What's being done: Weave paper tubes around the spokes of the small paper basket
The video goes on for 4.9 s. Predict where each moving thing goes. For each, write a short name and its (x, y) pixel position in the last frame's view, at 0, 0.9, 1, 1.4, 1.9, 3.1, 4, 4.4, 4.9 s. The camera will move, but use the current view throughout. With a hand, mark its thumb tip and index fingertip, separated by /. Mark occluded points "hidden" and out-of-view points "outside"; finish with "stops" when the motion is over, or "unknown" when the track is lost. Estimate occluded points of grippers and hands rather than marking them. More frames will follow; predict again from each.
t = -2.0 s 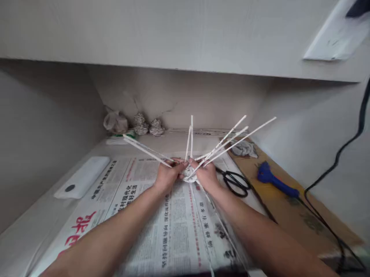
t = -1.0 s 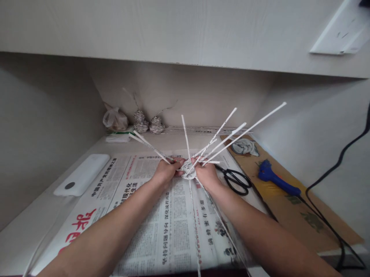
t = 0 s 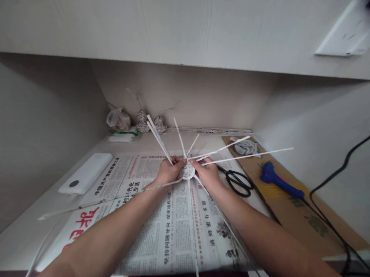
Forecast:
small woven paper basket with long spokes: (187, 170) (191, 171) (191, 171) (195, 165) (194, 169) (190, 173) stops
left hand: (189, 159)/(185, 163) (192, 162)/(187, 162) (193, 163)/(187, 162) (186, 154)/(184, 150) (189, 170)/(191, 158) (192, 160)/(186, 164) (189, 166)/(186, 164) stops

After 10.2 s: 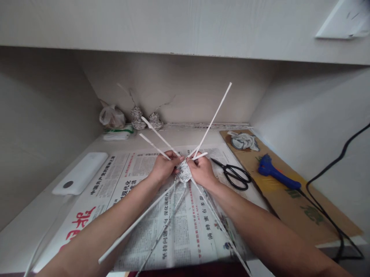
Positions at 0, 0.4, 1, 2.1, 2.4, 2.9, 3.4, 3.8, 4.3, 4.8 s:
small woven paper basket with long spokes: (184, 172) (185, 173) (182, 168) (182, 158) (182, 156) (188, 166) stops
left hand: (188, 158)/(180, 160) (190, 165)/(182, 163) (185, 159)/(176, 161) unknown
right hand: (187, 158)/(188, 161) (187, 159)/(188, 161) (184, 157)/(187, 159) (182, 167)/(178, 173) (188, 163)/(184, 162) (185, 155)/(188, 157) (185, 157)/(187, 153) (187, 155)/(188, 157) (188, 154)/(188, 159) (188, 153)/(190, 159)

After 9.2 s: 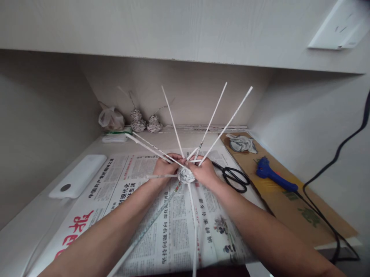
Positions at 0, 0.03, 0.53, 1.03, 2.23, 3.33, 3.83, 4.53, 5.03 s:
right hand: (185, 162)/(187, 164) (185, 162)/(187, 164) (187, 160)/(189, 163) (185, 160)/(186, 163) (184, 162)/(181, 160) (185, 160)/(187, 162) (186, 161)/(189, 164) (186, 159)/(187, 159) (187, 160)/(188, 160)

